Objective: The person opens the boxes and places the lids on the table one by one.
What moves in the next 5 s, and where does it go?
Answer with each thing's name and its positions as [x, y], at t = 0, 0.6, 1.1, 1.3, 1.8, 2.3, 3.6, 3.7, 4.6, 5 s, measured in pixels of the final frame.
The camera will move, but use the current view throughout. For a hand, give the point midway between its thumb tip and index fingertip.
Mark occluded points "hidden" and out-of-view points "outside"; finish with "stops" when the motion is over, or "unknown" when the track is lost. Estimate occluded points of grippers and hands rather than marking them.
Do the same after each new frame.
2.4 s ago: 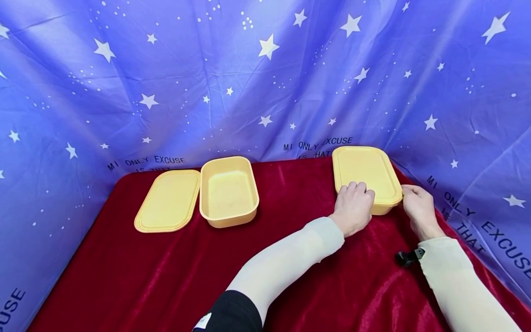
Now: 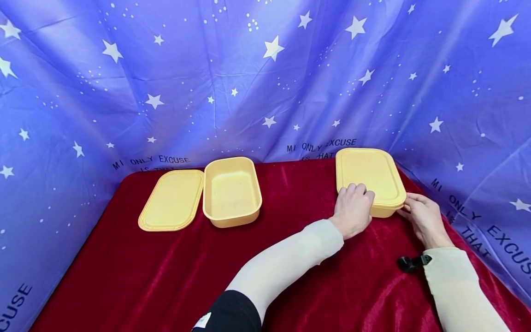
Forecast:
yellow plastic lid: [370, 176] [370, 175] [370, 175] [370, 174] [369, 173] [369, 173] [368, 169] [367, 169] [365, 163] [362, 160]
left hand: [376, 207] [376, 206] [376, 206] [375, 205] [373, 207] [372, 204] [373, 195] [373, 195] [369, 189] [366, 186]

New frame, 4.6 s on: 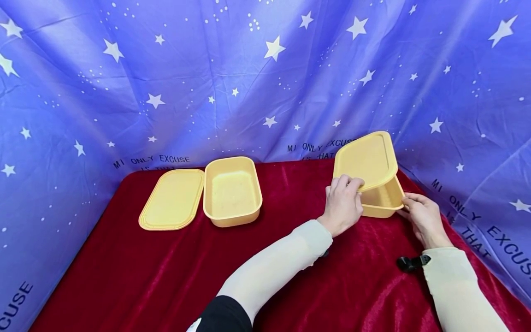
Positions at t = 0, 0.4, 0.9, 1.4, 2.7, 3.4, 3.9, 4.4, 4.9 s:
yellow plastic lid: [365, 163] [362, 160] [359, 156] [356, 154] [343, 150] [334, 150] [328, 152] [324, 154] [321, 156]
left hand: [369, 189] [366, 186] [361, 183] [358, 180] [344, 174] [335, 173] [329, 173] [325, 174] [321, 177]

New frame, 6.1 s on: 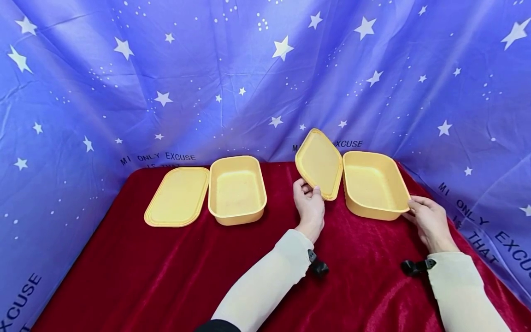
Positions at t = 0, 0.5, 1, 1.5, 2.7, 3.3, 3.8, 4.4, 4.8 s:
yellow plastic lid: [319, 164] [318, 167] [316, 170] [315, 172] [308, 180] [308, 183] stops
left hand: [322, 183] [322, 186] [321, 189] [319, 191] [314, 196] [314, 200] [313, 206] stops

